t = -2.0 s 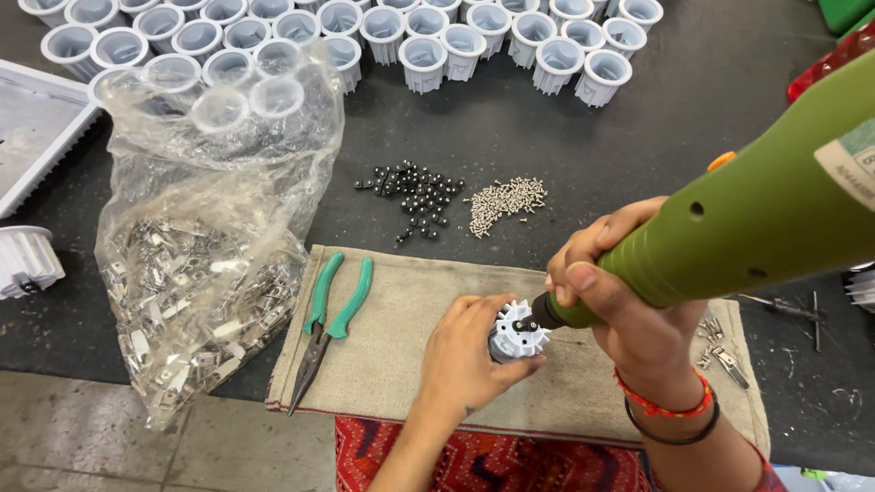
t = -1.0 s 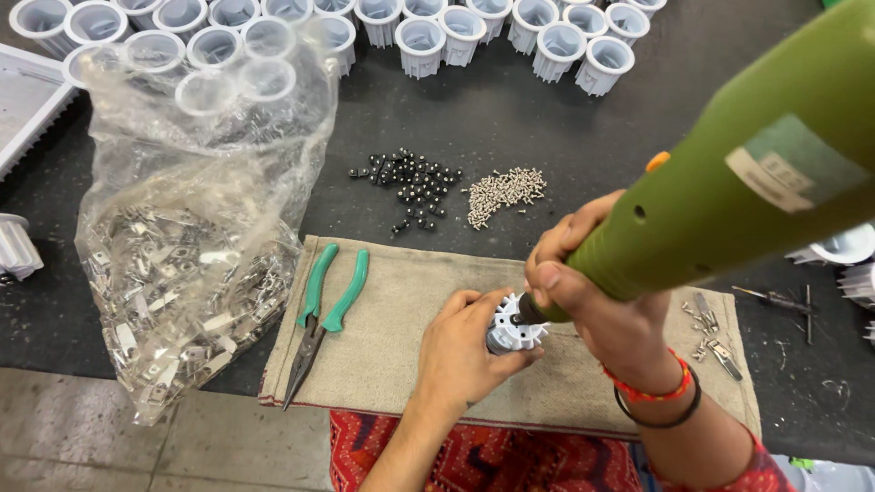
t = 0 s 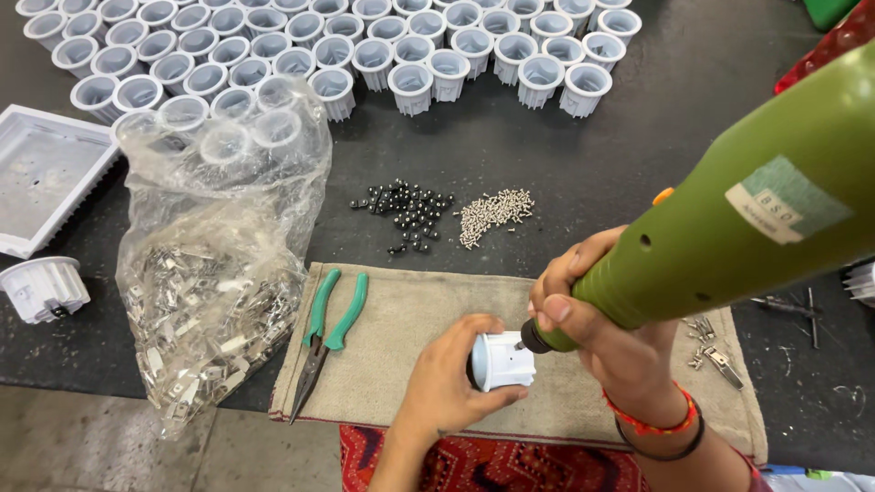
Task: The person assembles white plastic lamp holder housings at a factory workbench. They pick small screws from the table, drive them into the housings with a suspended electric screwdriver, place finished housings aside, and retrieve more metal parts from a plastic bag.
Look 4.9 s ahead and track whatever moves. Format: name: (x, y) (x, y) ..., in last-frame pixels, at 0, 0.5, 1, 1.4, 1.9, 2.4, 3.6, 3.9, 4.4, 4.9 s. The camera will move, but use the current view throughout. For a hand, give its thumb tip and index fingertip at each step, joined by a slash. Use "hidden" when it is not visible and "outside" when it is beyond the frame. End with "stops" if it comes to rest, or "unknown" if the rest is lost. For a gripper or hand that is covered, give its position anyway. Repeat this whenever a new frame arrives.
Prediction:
green electric screwdriver: (725, 219) (703, 265) (681, 270) (689, 262) (697, 179) (491, 285) stops
white plastic lamp holder housing: (503, 361) (506, 361) (512, 366) (507, 366) (479, 354) (476, 351) (500, 319) (508, 343) stops
clear plastic bag of metal clips: (219, 267) (219, 267) (219, 267) (219, 267) (219, 267) (219, 267) (219, 267) (240, 252) (198, 253) (257, 258)
left hand: (524, 393)/(498, 329) (526, 391)/(498, 328) (529, 393)/(500, 327) (528, 393)/(498, 325) (507, 386)/(483, 298) (512, 375)/(479, 304) (268, 330)/(222, 321) (155, 309)/(154, 307) (155, 298)/(160, 290) (146, 301)/(154, 296)
right hand: (556, 300)/(583, 261) (551, 322)/(577, 282) (561, 321)/(587, 285) (550, 323)/(579, 287) (541, 341)/(533, 275) (597, 229)/(563, 235) (467, 399)/(461, 388) (230, 228)/(191, 187) (174, 267)/(181, 288) (242, 251)/(233, 247)

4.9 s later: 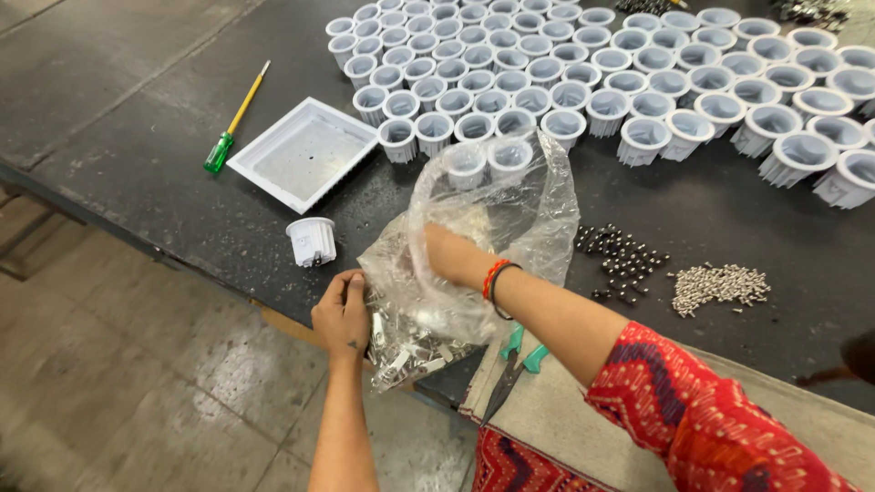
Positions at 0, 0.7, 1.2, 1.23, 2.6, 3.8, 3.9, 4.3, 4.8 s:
clear plastic bag of metal clips: (458, 267) (466, 275) (469, 271) (468, 272) (472, 284) (442, 290) (443, 289) (448, 292) (461, 288)
handful of metal clips: hidden hidden hidden hidden (462, 252) outside outside outside outside
left hand: (355, 275)/(358, 272) (353, 274)/(358, 271) (352, 274)/(356, 272) (352, 274)/(356, 272) (348, 274)/(353, 271) (334, 271)/(341, 273) (333, 274)/(340, 274) (340, 269)/(339, 276) (343, 273)/(344, 274)
right hand: (426, 253)/(418, 247) (438, 261)/(418, 244) (429, 281)/(412, 268) (426, 284)/(408, 270) (459, 276)/(454, 248) (848, 311)/(855, 279) (838, 322)/(843, 287) outside (436, 291)/(424, 280)

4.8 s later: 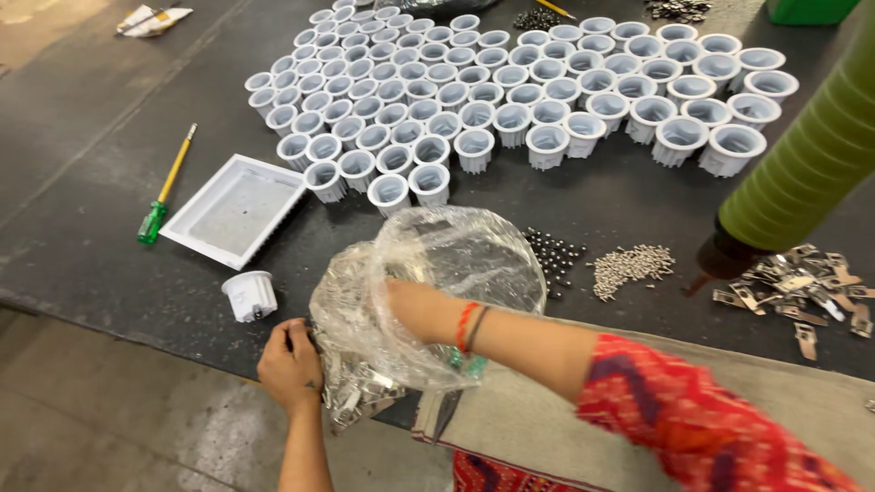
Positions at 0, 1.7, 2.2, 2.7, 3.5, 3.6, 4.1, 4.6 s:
white plastic lamp holder housing: (642, 422) (642, 422) (642, 422) (642, 422) (632, 400) stops
handful of metal clips: hidden (566, 305) (796, 249) hidden hidden hidden hidden hidden
metal spring clip: (805, 340) (805, 340) (805, 340) (805, 340) (805, 340) (801, 345) (782, 410) (770, 398)
right hand: (388, 319)/(375, 310) (568, 323)/(565, 284) (782, 269)/(789, 242) (858, 394)/(845, 368) (807, 378)/(816, 362) (788, 358)/(804, 343) (816, 413)/(795, 397) (756, 429)/(761, 416)

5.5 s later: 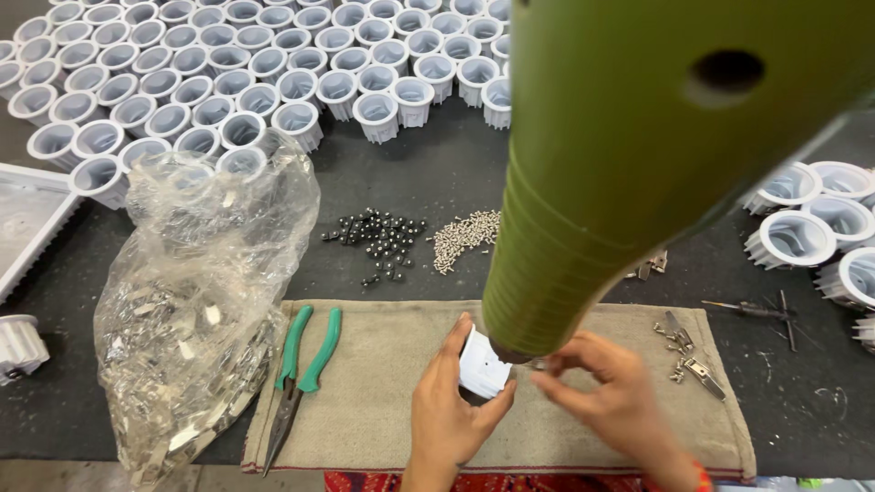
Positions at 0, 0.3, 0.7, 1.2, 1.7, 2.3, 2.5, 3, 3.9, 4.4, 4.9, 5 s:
green electric screwdriver: (643, 144) (643, 144) (643, 144) (643, 144) (643, 144) (643, 144) (643, 144) (643, 144) (643, 144) (643, 144) (653, 151) (669, 188)
white plastic lamp holder housing: (483, 365) (482, 365) (482, 363) (481, 361) (488, 359) (490, 359) (489, 359) (491, 358) (493, 356) stops
metal spring clip: (536, 364) (485, 357) (487, 359) (488, 356) (490, 362) (493, 362) (491, 361) (493, 359) (491, 349) (495, 355) stops
left hand: (510, 383)/(462, 314) (509, 385)/(463, 317) (513, 389)/(466, 315) (499, 373)/(483, 318) (502, 374)/(493, 313) (505, 372)/(493, 315) (503, 372)/(490, 315) (506, 371)/(487, 313) (519, 371)/(489, 309) (515, 364)/(489, 307) stops
right hand: (540, 382)/(543, 359) (502, 386)/(501, 359) (505, 381)/(501, 359) (504, 367)/(497, 353) (501, 259)/(489, 244) (500, 259)/(492, 256) (501, 262)/(491, 246) (516, 355)/(509, 337) (530, 371)/(508, 355) (548, 343)/(529, 334) (580, 180)/(596, 146) (582, 215)/(607, 189)

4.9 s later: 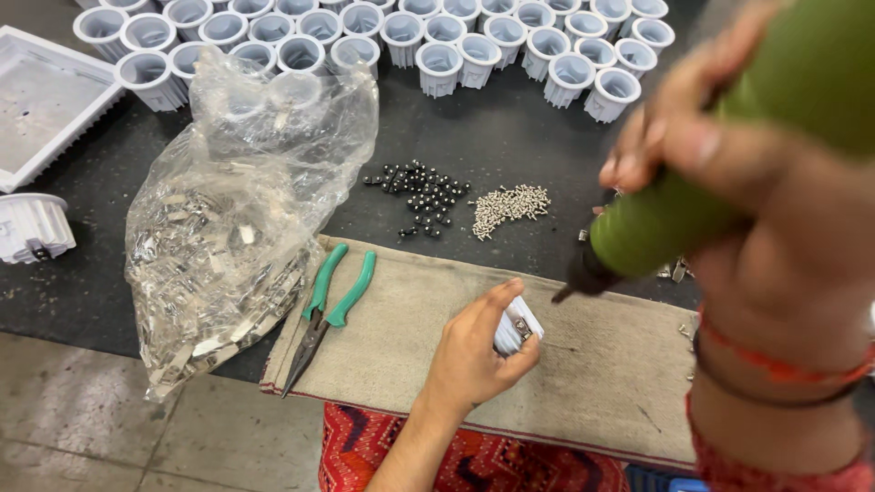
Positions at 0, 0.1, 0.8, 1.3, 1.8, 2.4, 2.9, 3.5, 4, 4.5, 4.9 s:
green electric screwdriver: (738, 150) (735, 192) (710, 295) (694, 307) (694, 306) (689, 309) (694, 311) (695, 334) (695, 372) (705, 280) (758, 282)
white plastic lamp holder housing: (515, 327) (517, 326) (520, 326) (523, 327) (524, 327) (524, 327) (524, 327) (527, 330) (538, 335) (516, 331) (484, 380)
metal spring clip: (521, 327) (523, 327) (528, 329) (529, 328) (529, 326) (531, 327) (530, 328) (535, 331) (541, 338) (522, 337) hidden
small silver screw: (524, 328) (525, 329) (530, 327) (533, 326) (533, 325) (534, 324) (534, 326) (538, 328) (544, 336) hidden hidden
left hand: (533, 338)/(517, 282) (534, 337)/(518, 281) (539, 340)/(521, 282) (540, 339)/(524, 282) (542, 338)/(526, 283) (544, 340)/(528, 284) (544, 340)/(527, 283) (546, 342)/(528, 283) (553, 349)/(535, 291) (533, 350)/(512, 288) (510, 398)/(462, 310)
right hand: (706, 151)/(729, 118) (684, 192)/(716, 170) (688, 291)/(715, 265) (694, 299)/(719, 271) (699, 298)/(721, 271) (704, 304)/(724, 279) (711, 311)/(727, 287) (732, 334)/(740, 308) (797, 393)/(796, 395) (689, 288)/(701, 257) (697, 305)/(723, 267)

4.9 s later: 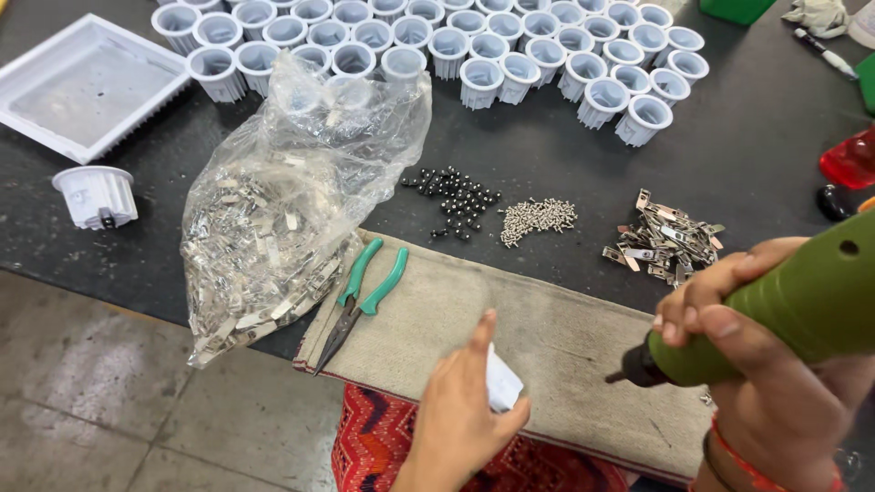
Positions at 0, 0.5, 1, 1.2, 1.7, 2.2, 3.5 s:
green electric screwdriver: (779, 307) (762, 323) (746, 332) (746, 321) (790, 165) (733, 114) (733, 114)
white plastic lamp holder housing: (502, 381) (531, 349) (533, 352) (532, 351) (526, 351) stops
metal spring clip: hidden hidden hidden hidden hidden (620, 265) (535, 346)
left hand: (525, 402)/(486, 313) (547, 368)/(533, 304) (549, 371)/(534, 304) (548, 371)/(534, 304) (545, 370)/(526, 300) (540, 369)/(520, 300) (540, 376)/(521, 303)
right hand: (721, 321)/(748, 288) (648, 315)/(680, 292) (644, 324)/(673, 304) (636, 314)/(668, 287) (616, 334)/(613, 272) (613, 267)/(618, 253) (542, 369)/(550, 343)

